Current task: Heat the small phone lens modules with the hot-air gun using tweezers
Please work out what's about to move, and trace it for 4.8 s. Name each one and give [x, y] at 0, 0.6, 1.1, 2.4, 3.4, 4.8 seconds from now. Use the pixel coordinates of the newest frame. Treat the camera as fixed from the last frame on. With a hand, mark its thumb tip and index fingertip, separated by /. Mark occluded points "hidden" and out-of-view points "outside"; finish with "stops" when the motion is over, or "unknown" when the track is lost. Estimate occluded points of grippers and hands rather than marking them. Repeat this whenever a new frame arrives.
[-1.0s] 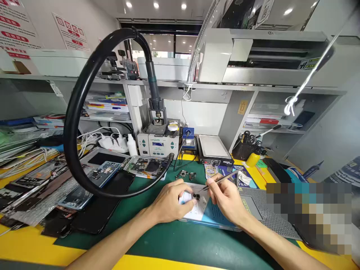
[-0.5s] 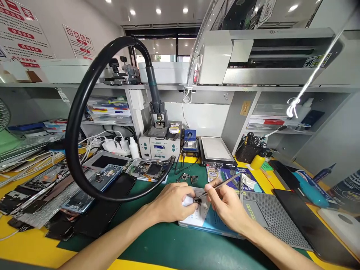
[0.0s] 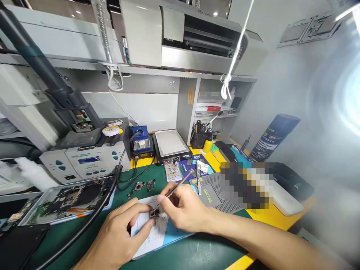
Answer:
metal tweezers: [175, 189] [176, 194] [177, 197] [177, 195] [177, 192] [175, 195]
right hand: [157, 200]/[166, 210] [155, 209]/[157, 210] [155, 208]/[162, 213] [159, 197]/[161, 212] [158, 193]/[165, 208] [157, 196]/[164, 213]

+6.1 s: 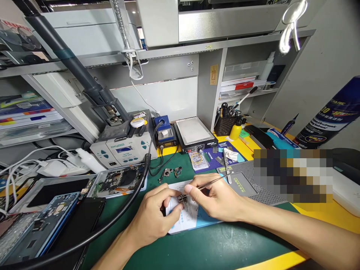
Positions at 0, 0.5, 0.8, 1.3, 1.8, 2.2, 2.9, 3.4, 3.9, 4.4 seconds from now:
right hand: [187, 188]/[190, 201] [188, 185]/[198, 201] [188, 186]/[196, 201] [187, 188]/[193, 201] [188, 186]/[194, 199] [188, 187]/[196, 201] [188, 189]/[199, 202] [188, 189]/[196, 201] stops

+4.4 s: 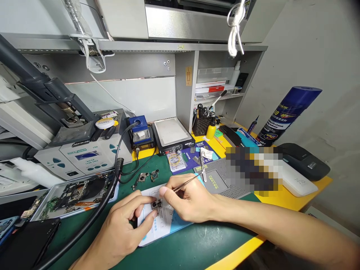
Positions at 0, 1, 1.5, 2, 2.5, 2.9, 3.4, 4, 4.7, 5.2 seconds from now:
metal tweezers: [181, 186] [181, 188] [180, 189] [180, 189] [183, 194] [184, 197] stops
right hand: [162, 193]/[170, 204] [160, 195]/[169, 206] [160, 195]/[170, 206] [160, 195]/[169, 207] [160, 200]/[170, 210] [160, 201]/[170, 212] [161, 201]/[173, 214] [160, 201]/[173, 213] [159, 202]/[167, 213] [159, 202]/[168, 212]

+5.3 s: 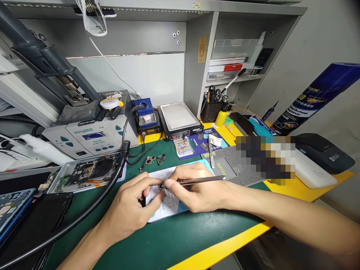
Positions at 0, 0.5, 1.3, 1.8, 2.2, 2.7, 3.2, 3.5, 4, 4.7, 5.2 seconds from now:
metal tweezers: [195, 181] [196, 180] [197, 180] [197, 181] [197, 182] [198, 185] [199, 187] stops

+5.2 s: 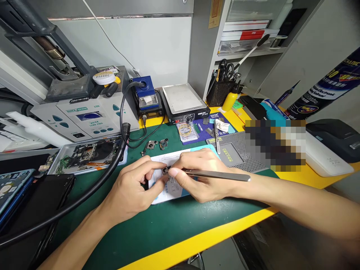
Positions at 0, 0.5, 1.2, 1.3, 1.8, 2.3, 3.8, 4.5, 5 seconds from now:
metal tweezers: [209, 174] [210, 174] [213, 172] [213, 172] [213, 174] [213, 172] [215, 169] [217, 169] [219, 170]

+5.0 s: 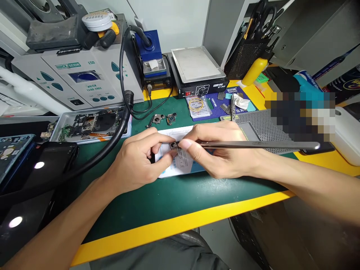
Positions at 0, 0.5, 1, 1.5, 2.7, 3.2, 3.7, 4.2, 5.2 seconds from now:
metal tweezers: [247, 145] [248, 145] [250, 145] [255, 165] [240, 130] [238, 128] [239, 123] [234, 127] [201, 129]
right hand: [182, 144]/[191, 155] [183, 144]/[188, 154] [183, 145]/[190, 154] [184, 149]/[188, 159] [186, 135]/[197, 153] [188, 133]/[197, 153] [186, 131]/[193, 148] [189, 135]/[194, 149] [181, 127]/[192, 146]

